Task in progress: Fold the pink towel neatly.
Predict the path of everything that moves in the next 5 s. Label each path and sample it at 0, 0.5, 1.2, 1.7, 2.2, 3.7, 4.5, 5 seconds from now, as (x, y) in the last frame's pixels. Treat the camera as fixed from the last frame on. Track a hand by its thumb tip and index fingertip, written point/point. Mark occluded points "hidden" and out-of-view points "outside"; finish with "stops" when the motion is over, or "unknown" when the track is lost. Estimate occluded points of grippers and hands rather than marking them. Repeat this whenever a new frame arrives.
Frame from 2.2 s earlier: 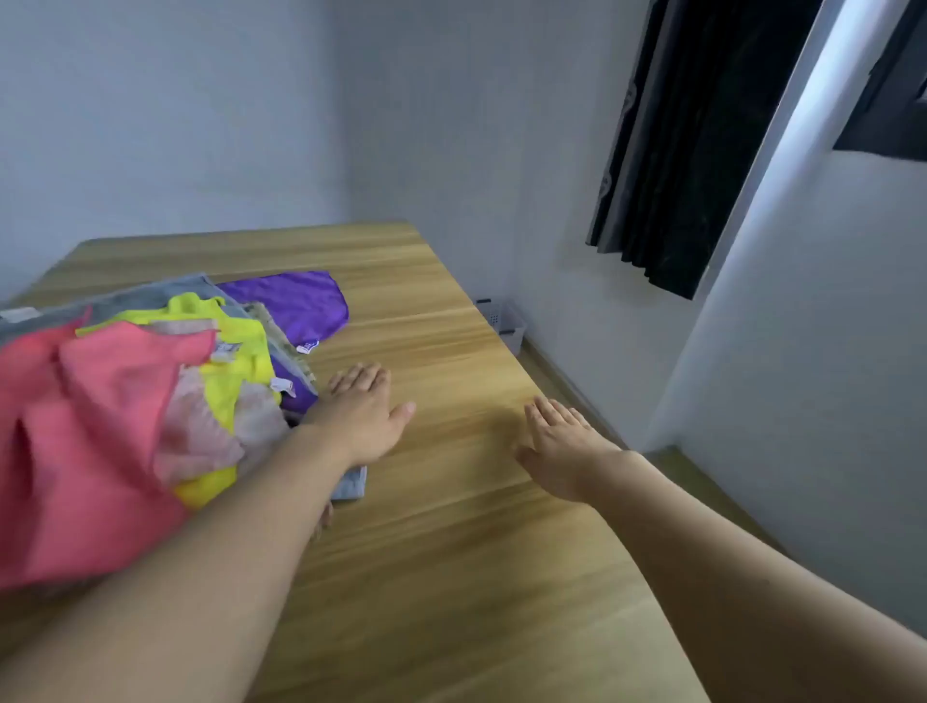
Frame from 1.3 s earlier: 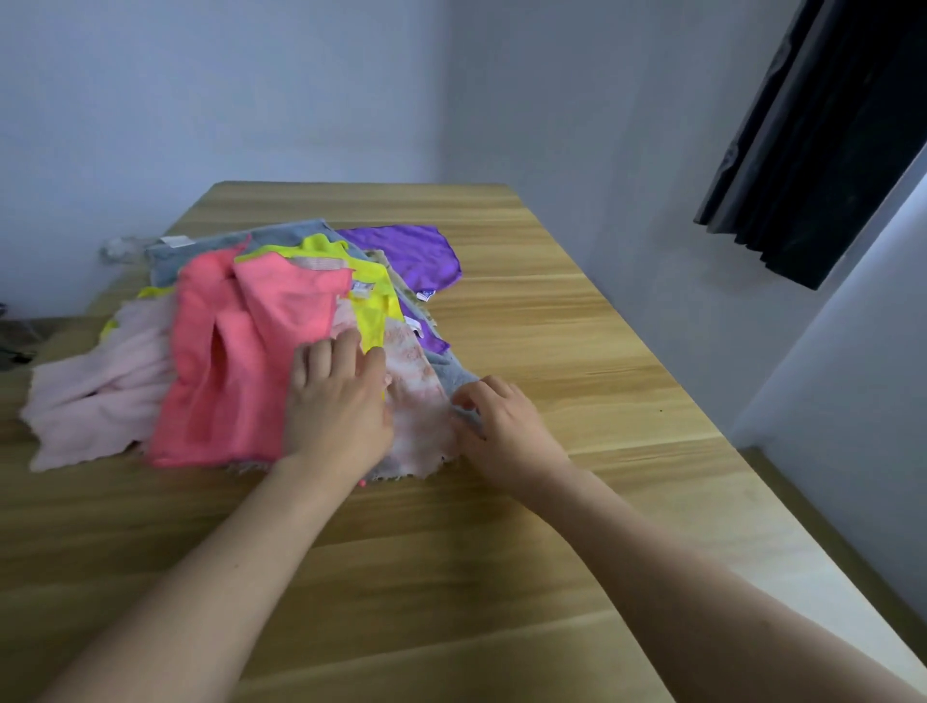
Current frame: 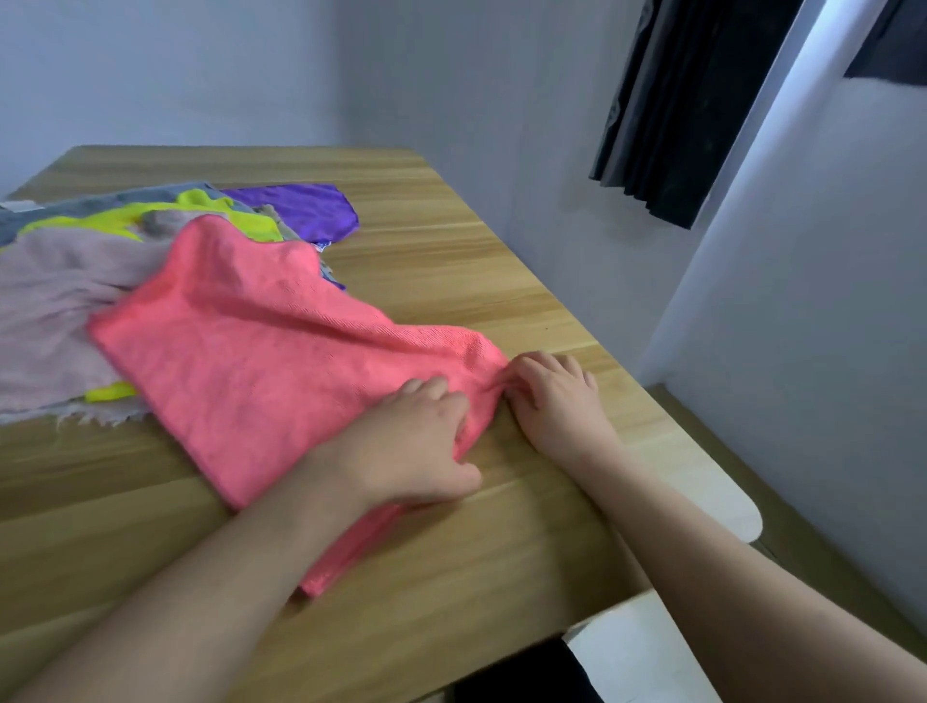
coral pink towel: (297, 377) (337, 361) (381, 342) (418, 401) (430, 394) outside (695, 140) (758, 116)
left hand: (467, 466)/(451, 432) (505, 355)/(556, 336) (488, 334)/(523, 327) (498, 323)/(453, 339) (487, 318)/(483, 318) unknown
right hand: (513, 386)/(500, 377) (552, 346)/(563, 342) (604, 347)/(586, 341) (515, 360)/(539, 351) (554, 357)/(563, 372) unknown

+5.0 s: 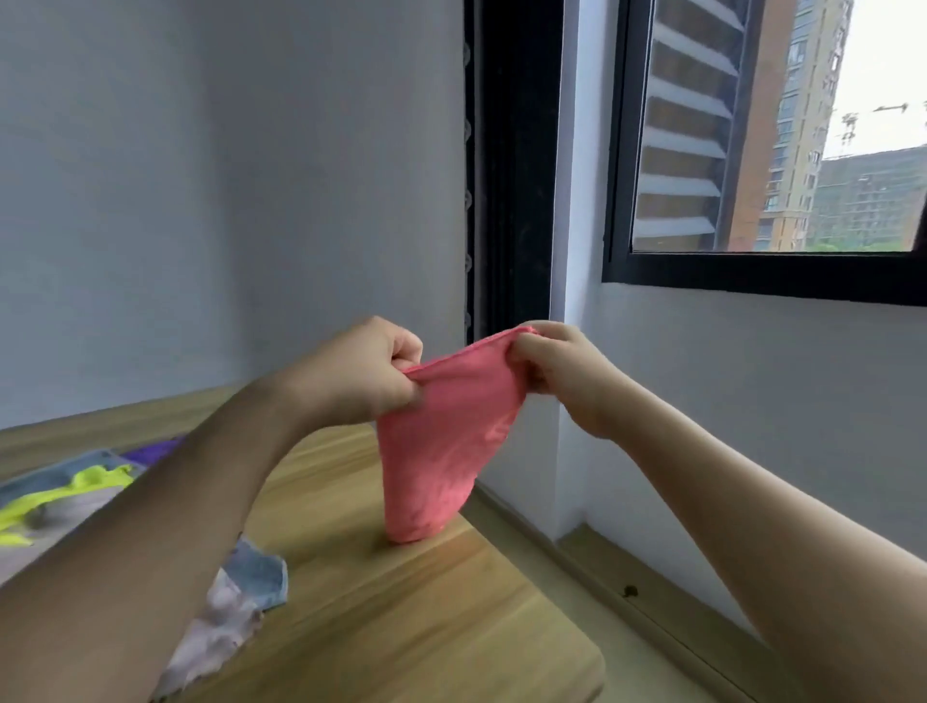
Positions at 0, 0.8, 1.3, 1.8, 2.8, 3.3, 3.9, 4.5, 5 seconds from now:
coral pink towel: (442, 432) (460, 669) (454, 658) (463, 665) (482, 660) (461, 607) (461, 621) (427, 488) (430, 631)
left hand: (416, 395)/(392, 381) (417, 625)/(424, 625) (414, 531)/(408, 533) (449, 538)/(449, 539) (467, 593)/(446, 617) (420, 550)/(407, 559) (422, 554)/(394, 545) (403, 464)/(387, 446) outside/(401, 685)
right hand: (510, 357)/(498, 363) (497, 619)/(489, 613) (488, 608)/(495, 609) (494, 600)/(497, 604) (514, 581)/(521, 583) (476, 523)/(475, 533) (454, 554)/(462, 546) (481, 441)/(481, 444) (499, 660)/(506, 647)

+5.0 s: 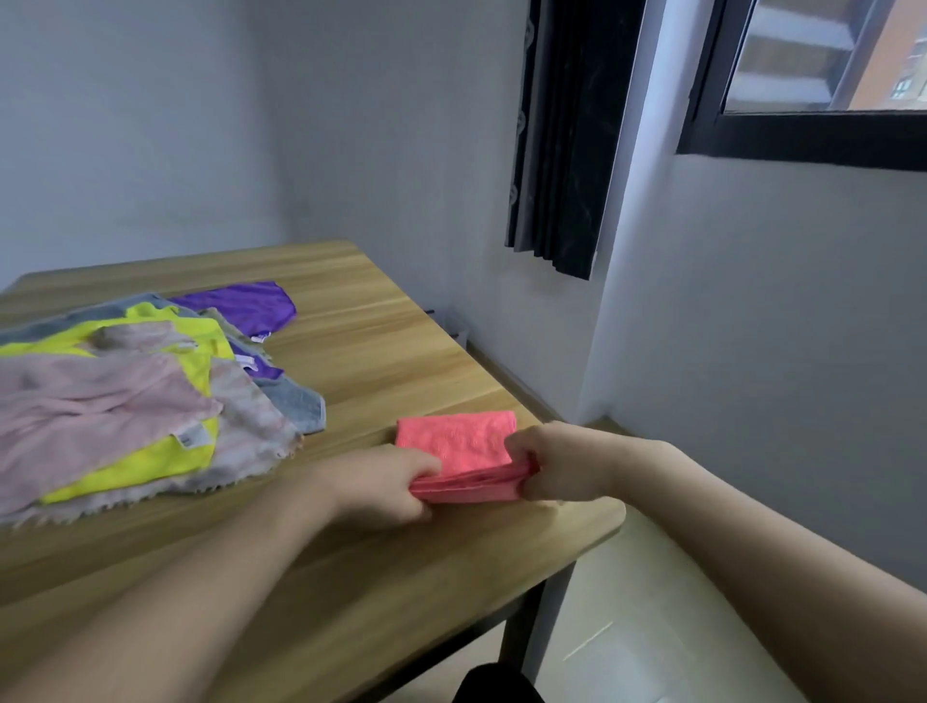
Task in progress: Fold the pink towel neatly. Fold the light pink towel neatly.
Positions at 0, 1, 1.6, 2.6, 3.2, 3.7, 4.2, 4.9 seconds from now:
coral pink towel: (461, 455) (464, 439) (459, 441) (413, 346) stops
light pink towel: (87, 413) (87, 413) (87, 413) (87, 413) (87, 413) (87, 413) (1, 456) (22, 442)
left hand: (426, 510)/(430, 498) (407, 432)/(407, 394) (438, 444)/(439, 412) (404, 353)/(385, 336) (393, 347)/(375, 323) (260, 404)/(270, 381) (179, 406)/(161, 398) (197, 457)/(211, 442)
right hand: (524, 488)/(533, 477) (511, 418)/(498, 396) (490, 434)/(487, 437) (443, 343)/(431, 337) (451, 337)/(440, 315) (342, 391)/(337, 362) (272, 396)/(261, 395) (204, 370)/(217, 379)

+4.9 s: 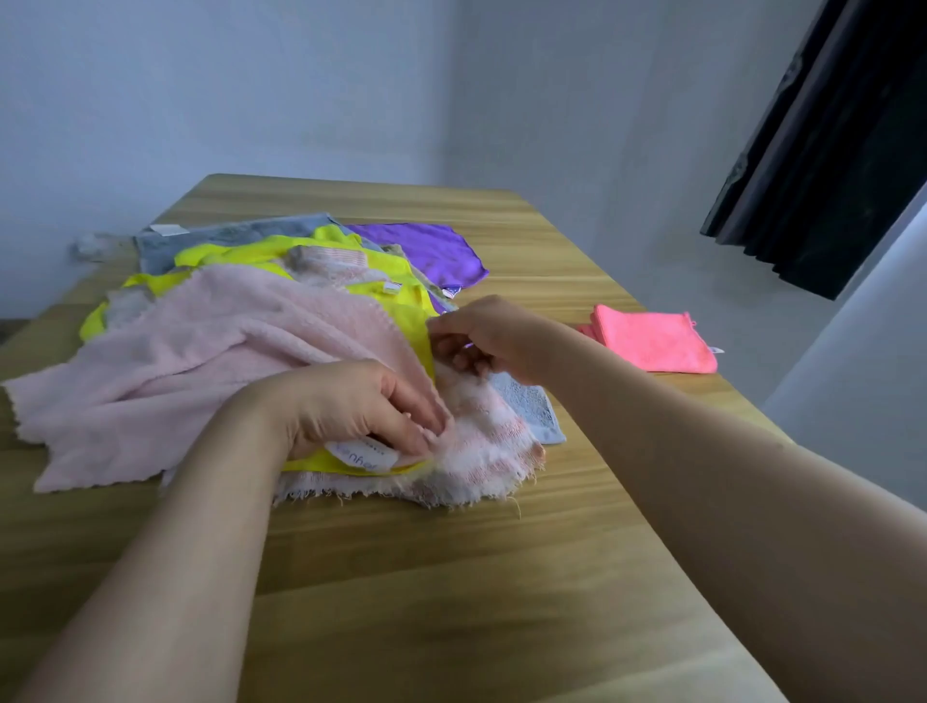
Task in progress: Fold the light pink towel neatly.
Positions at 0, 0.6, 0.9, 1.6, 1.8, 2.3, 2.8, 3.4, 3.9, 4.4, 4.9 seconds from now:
light pink towel: (217, 362) (224, 366) (377, 342) (532, 543) (537, 531) (558, 537) (556, 525) (568, 513) (566, 520) (570, 521) (570, 514)
left hand: (431, 454)/(448, 436) (426, 458)/(444, 450) (543, 436)/(546, 436) (797, 635)/(800, 623) (750, 519)/(742, 511) (786, 478)/(788, 469) (765, 467)/(773, 466) (807, 454)/(797, 455) (772, 476)/(758, 469) (798, 476)/(769, 461) (764, 482)/(725, 478)
right hand: (428, 329)/(437, 343) (412, 297)/(419, 304) (586, 265)/(611, 276) (858, 498)/(851, 497) (815, 496)/(799, 484) (833, 491)/(848, 480) (860, 503)/(862, 489) (835, 477)/(804, 474) (812, 474)/(789, 477) (815, 488)/(814, 494) (832, 483)/(811, 473)

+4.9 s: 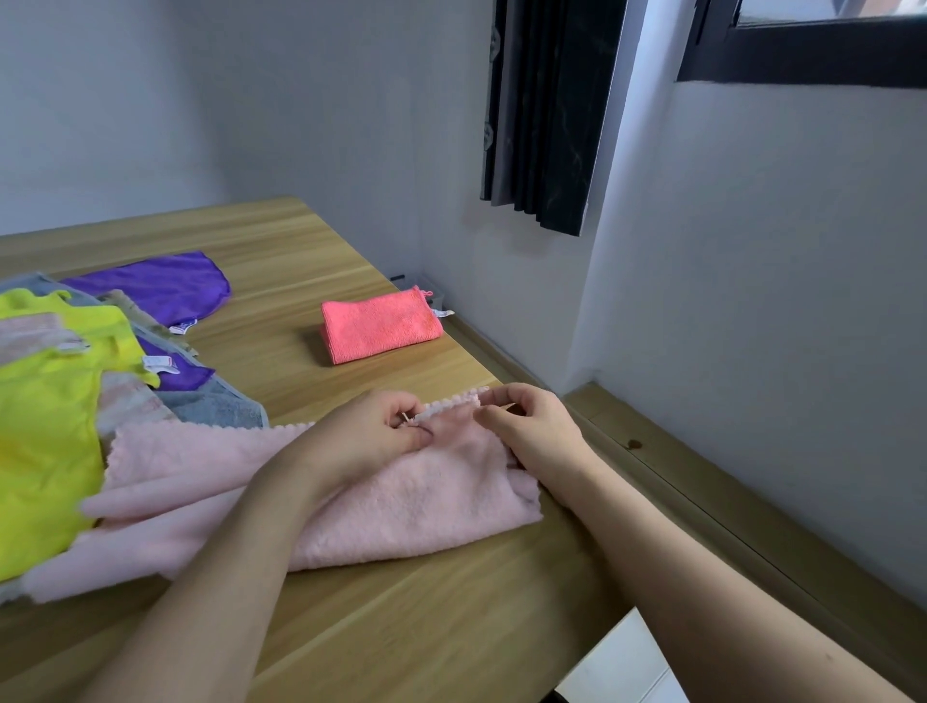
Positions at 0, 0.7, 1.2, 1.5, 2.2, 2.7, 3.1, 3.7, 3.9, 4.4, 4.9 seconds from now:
light pink towel: (348, 507) (339, 494) (465, 380) (653, 374) (734, 424) (615, 444) (552, 446) (535, 445) (515, 423) (529, 423) (509, 429)
left hand: (435, 430)/(421, 435) (419, 416)/(381, 437) (497, 294)/(440, 343) (596, 195)/(556, 277) (695, 310)/(659, 411) (559, 423)/(484, 468) (463, 430)/(405, 432) (449, 363)/(469, 343) (427, 399)/(413, 380) (416, 478)/(369, 503) (375, 383)/(341, 447)
right hand: (481, 413)/(474, 408) (475, 395)/(486, 403) (638, 189)/(603, 185) (814, 29)/(791, 28) outside (818, 172)/(767, 181) (704, 235)/(688, 227) (656, 270)/(662, 277) (645, 260)/(659, 275) (629, 265)/(629, 300) (597, 295)/(606, 328)

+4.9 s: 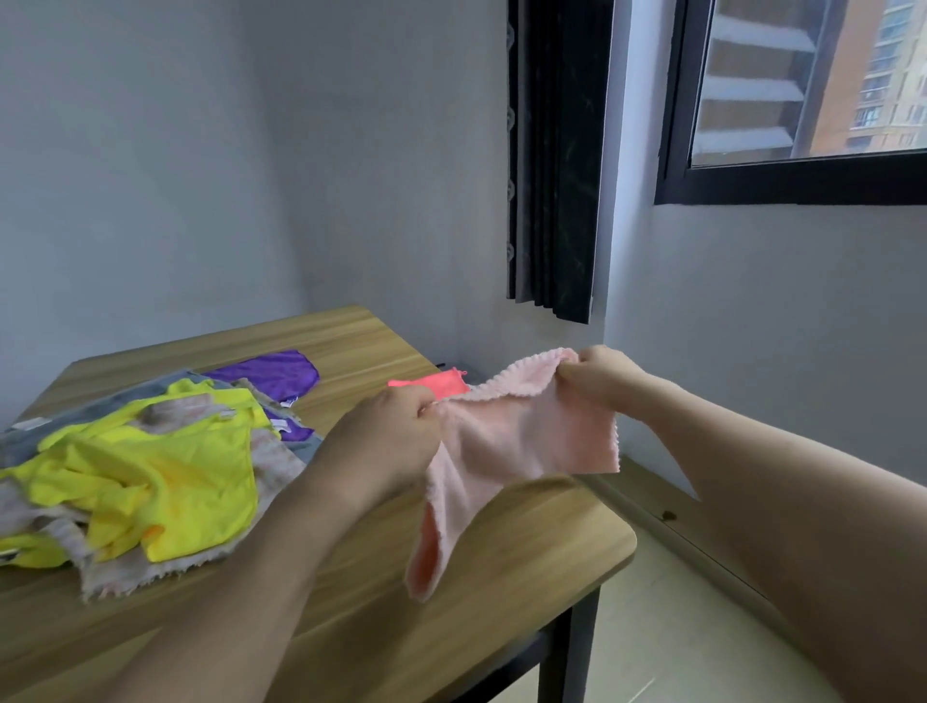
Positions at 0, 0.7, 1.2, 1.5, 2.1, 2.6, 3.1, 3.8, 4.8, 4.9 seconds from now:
light pink towel: (507, 442) (429, 521) (407, 521) (423, 548) (430, 542) (419, 552) (424, 549) (504, 456) (483, 390) (485, 479)
left hand: (432, 404)/(417, 431) (384, 405)/(367, 438) (381, 425)/(397, 411) (395, 493)/(404, 488) (411, 458)/(404, 460) (412, 454)/(402, 472) (415, 478)/(446, 454) (451, 417)/(459, 407) (409, 412)/(431, 403) (411, 497)/(428, 487)
right hand: (566, 364)/(576, 386) (484, 446)/(495, 417) (431, 507)/(451, 519) (463, 520)/(476, 526) (490, 509)/(498, 506) (479, 506)/(492, 508) (476, 501)/(493, 505) (542, 404)/(536, 393) (551, 406)/(552, 401) (553, 490)/(550, 475)

